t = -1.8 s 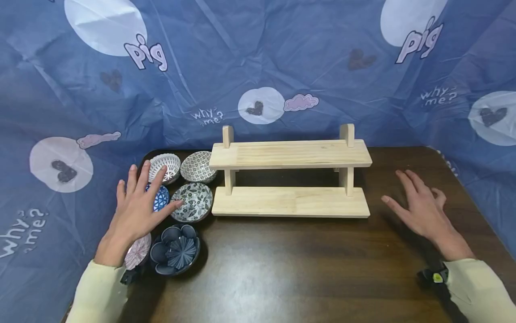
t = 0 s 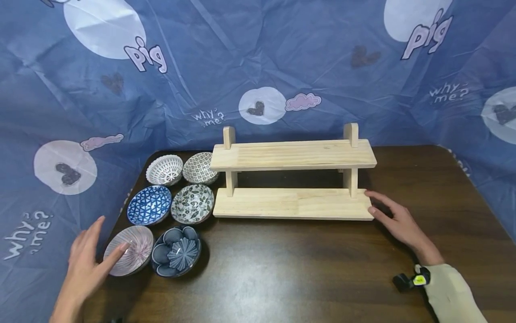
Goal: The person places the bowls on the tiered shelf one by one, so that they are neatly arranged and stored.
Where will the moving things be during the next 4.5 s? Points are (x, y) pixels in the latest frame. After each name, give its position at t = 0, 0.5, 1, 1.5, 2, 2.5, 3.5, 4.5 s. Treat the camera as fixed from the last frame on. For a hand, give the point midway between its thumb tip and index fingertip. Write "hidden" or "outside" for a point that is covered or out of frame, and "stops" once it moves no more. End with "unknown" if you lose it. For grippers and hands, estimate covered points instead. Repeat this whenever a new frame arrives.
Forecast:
left hand: (120, 226) (112, 235) (110, 245) (116, 248) (120, 249) (120, 249) (118, 250) (111, 240)

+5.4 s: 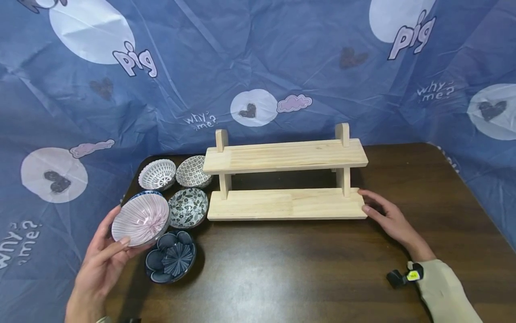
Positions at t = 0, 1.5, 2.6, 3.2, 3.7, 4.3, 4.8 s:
pink striped bowl: (141, 221) (199, 186) (233, 168) (248, 160) (260, 155) (276, 148) (292, 143)
left hand: (129, 219) (187, 182) (218, 166) (232, 158) (244, 152) (259, 146) (273, 141)

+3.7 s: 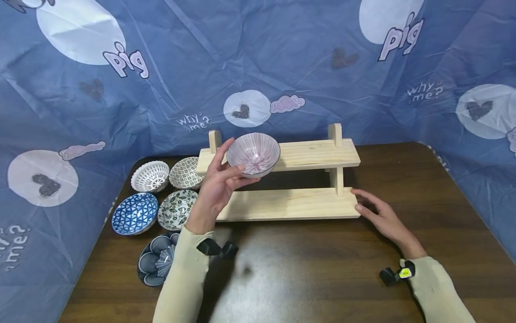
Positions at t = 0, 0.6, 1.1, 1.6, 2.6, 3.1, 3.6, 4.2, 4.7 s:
pink striped bowl: (253, 155) (268, 149) (285, 144) (296, 142) (317, 140) stops
left hand: (237, 153) (252, 146) (267, 141) (279, 139) (297, 138) (298, 138) (298, 136) (289, 140) (273, 146)

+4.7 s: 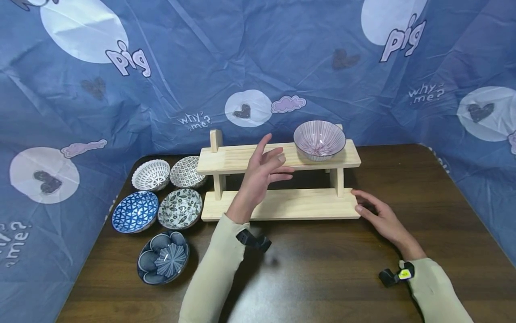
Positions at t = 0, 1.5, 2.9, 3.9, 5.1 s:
left hand: (274, 146) (239, 173) (188, 193) (139, 214) (119, 243)

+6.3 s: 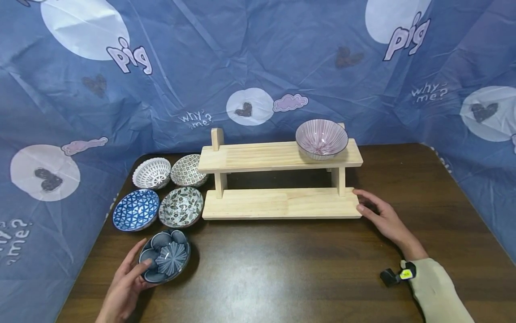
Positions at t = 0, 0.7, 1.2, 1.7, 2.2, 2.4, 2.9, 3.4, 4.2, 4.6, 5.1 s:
dark blue flower-patterned bowl: (164, 257) (165, 256) (165, 256) (165, 255) (163, 254) (161, 253) (162, 245) (164, 234) (174, 219) (183, 209) (194, 199)
left hand: (151, 244) (155, 244) (155, 247) (154, 247) (151, 246) (150, 245) (148, 239) (150, 229) (160, 213) (169, 204) (180, 193)

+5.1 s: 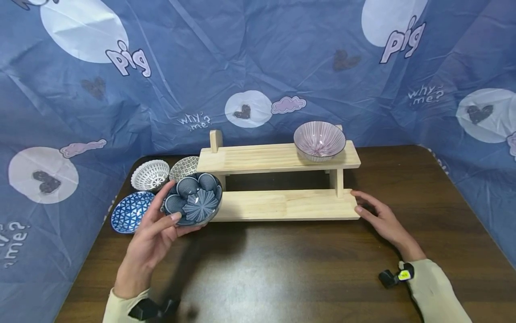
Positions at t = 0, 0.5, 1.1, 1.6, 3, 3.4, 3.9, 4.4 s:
dark blue flower-patterned bowl: (193, 200) (203, 187) (217, 176) (227, 168) (253, 148) (258, 146) (264, 144) (267, 144)
left hand: (178, 195) (189, 184) (203, 173) (211, 165) (236, 146) (242, 144) (248, 142) (251, 141)

